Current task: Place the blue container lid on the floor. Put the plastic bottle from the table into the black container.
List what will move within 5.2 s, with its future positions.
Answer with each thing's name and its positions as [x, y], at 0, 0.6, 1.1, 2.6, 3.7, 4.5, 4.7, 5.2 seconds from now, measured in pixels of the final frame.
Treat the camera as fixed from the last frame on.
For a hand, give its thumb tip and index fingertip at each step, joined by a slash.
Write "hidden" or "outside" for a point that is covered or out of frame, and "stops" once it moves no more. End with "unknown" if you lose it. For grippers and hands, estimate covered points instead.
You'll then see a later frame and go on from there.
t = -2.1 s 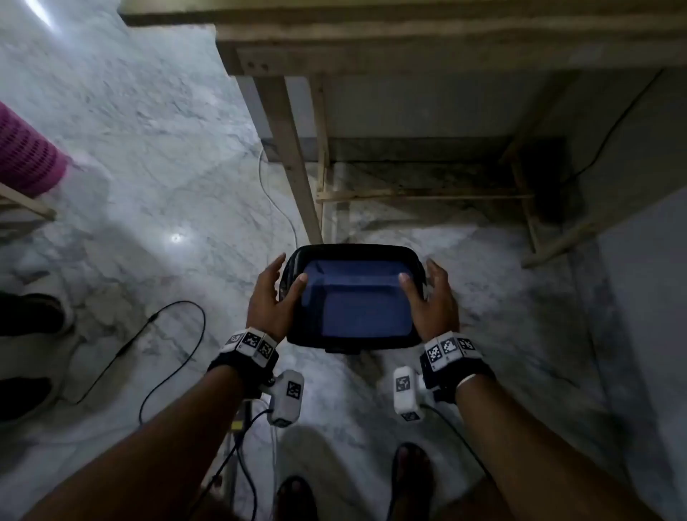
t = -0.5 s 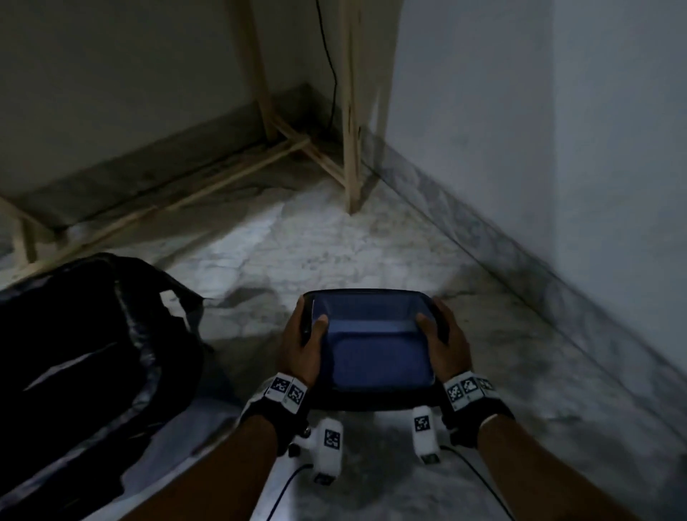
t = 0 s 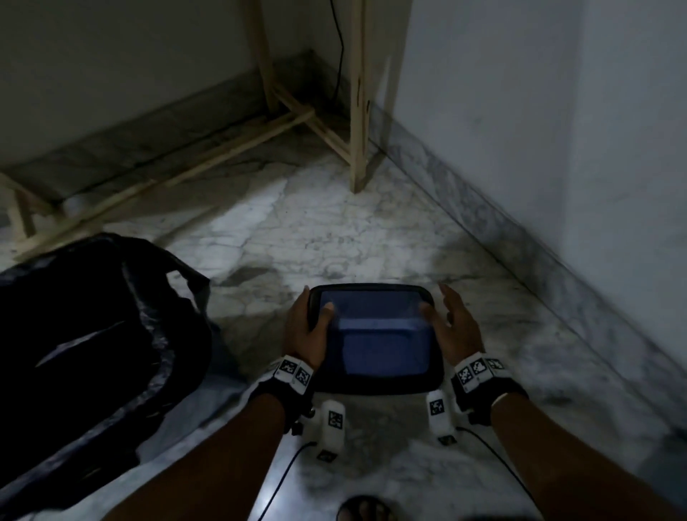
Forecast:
blue container lid with black rim: [376, 338] [352, 309] stops

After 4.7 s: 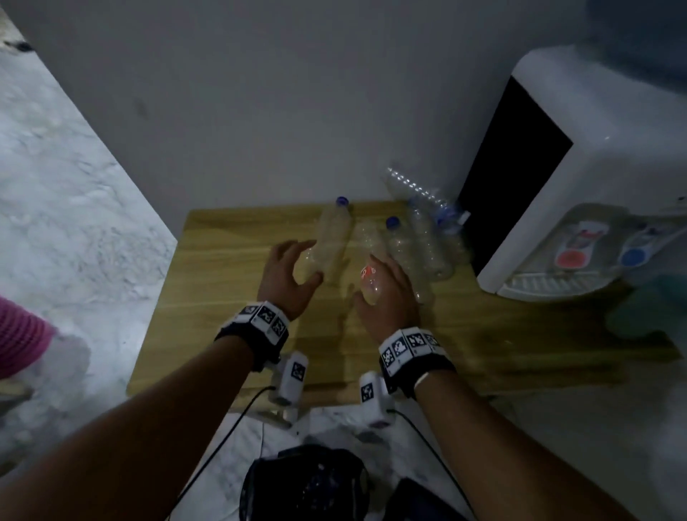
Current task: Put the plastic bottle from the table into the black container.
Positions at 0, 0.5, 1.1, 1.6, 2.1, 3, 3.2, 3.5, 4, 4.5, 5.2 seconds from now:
clear bottle with dark blue cap: [331, 235] [331, 236] [263, 441] outside outside hidden hidden hidden hidden hidden hidden
clear bottle with red label: [370, 261] [365, 258] [335, 435] outside hidden hidden hidden hidden hidden hidden hidden
clear bottle with dark blue cap: [408, 260] [408, 260] [408, 260] [408, 260] [408, 260] [408, 260] [398, 255] [390, 251] [340, 320] outside [268, 508]
clear bottle with light blue cap: [429, 242] [429, 242] [429, 242] [429, 242] [429, 242] [429, 242] [429, 242] [421, 236] [402, 285] outside [301, 513]
left hand: [321, 275]/[313, 245] [335, 272]/[331, 234] [252, 509]/[243, 439] outside outside [405, 312]/[383, 275] [438, 291]/[401, 253] [417, 286]/[394, 246] [336, 350]/[330, 309] outside outside/[253, 502]
right hand: [357, 291]/[369, 257] [359, 294]/[358, 251] [329, 488]/[337, 422] outside outside [449, 310]/[458, 277] [436, 271]/[440, 241] [413, 255]/[415, 230] [397, 323]/[398, 282] outside outside/[312, 494]

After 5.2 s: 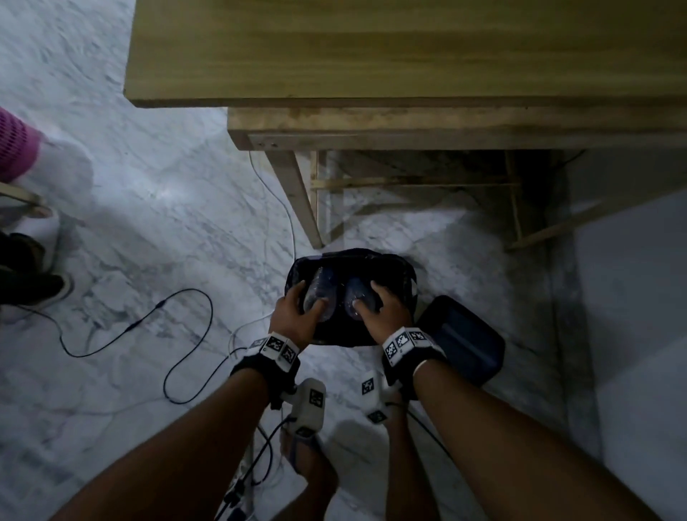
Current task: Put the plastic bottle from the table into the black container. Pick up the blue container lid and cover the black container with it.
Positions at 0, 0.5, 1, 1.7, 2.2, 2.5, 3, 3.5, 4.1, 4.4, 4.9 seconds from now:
ribbed clear bottle with white cap: outside outside outside outside outside [418, 83] [302, 350] [336, 323] [325, 324] stops
clear bottle with blue label: outside outside outside outside outside [586, 60] [409, 344] [387, 315] [352, 306] stops
left hand: [325, 299]/[306, 284] [364, 241]/[355, 213] outside outside outside [422, 143]/[428, 57] [299, 394]/[305, 347] [343, 321]/[331, 314] [340, 335]/[333, 329] [394, 387]/[392, 377] [445, 351]/[445, 333]
right hand: [354, 302]/[370, 283] [412, 254]/[418, 217] outside outside outside [630, 126]/outside [414, 386]/[424, 343] [381, 316]/[398, 302] [423, 354]/[432, 334] [469, 393]/[484, 378] [496, 382]/[513, 377]

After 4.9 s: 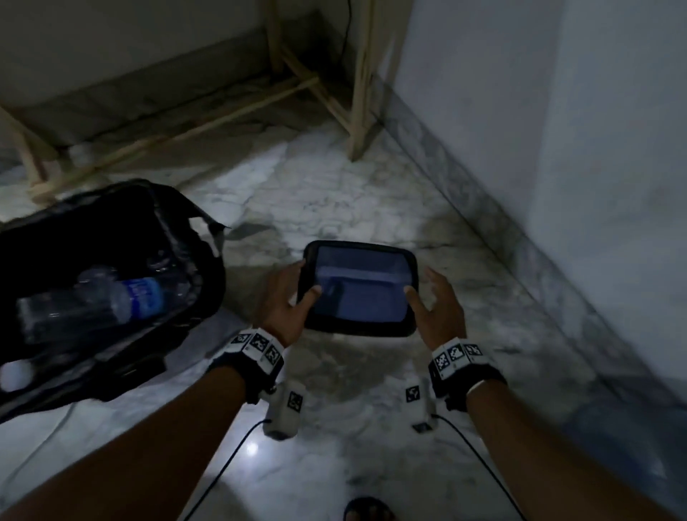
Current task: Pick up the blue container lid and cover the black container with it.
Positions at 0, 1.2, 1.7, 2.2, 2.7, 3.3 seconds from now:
blue container lid with black rim: [360, 288] [362, 205] [104, 255] [83, 294] [78, 281] [75, 286]
left hand: [315, 289]/[305, 266] [279, 161]/[251, 127] outside outside outside outside
right hand: [408, 287]/[428, 268] [434, 156]/[467, 123] [105, 159]/[160, 121] [59, 217]/[107, 182] [39, 195]/[95, 167] [33, 205]/[88, 171]

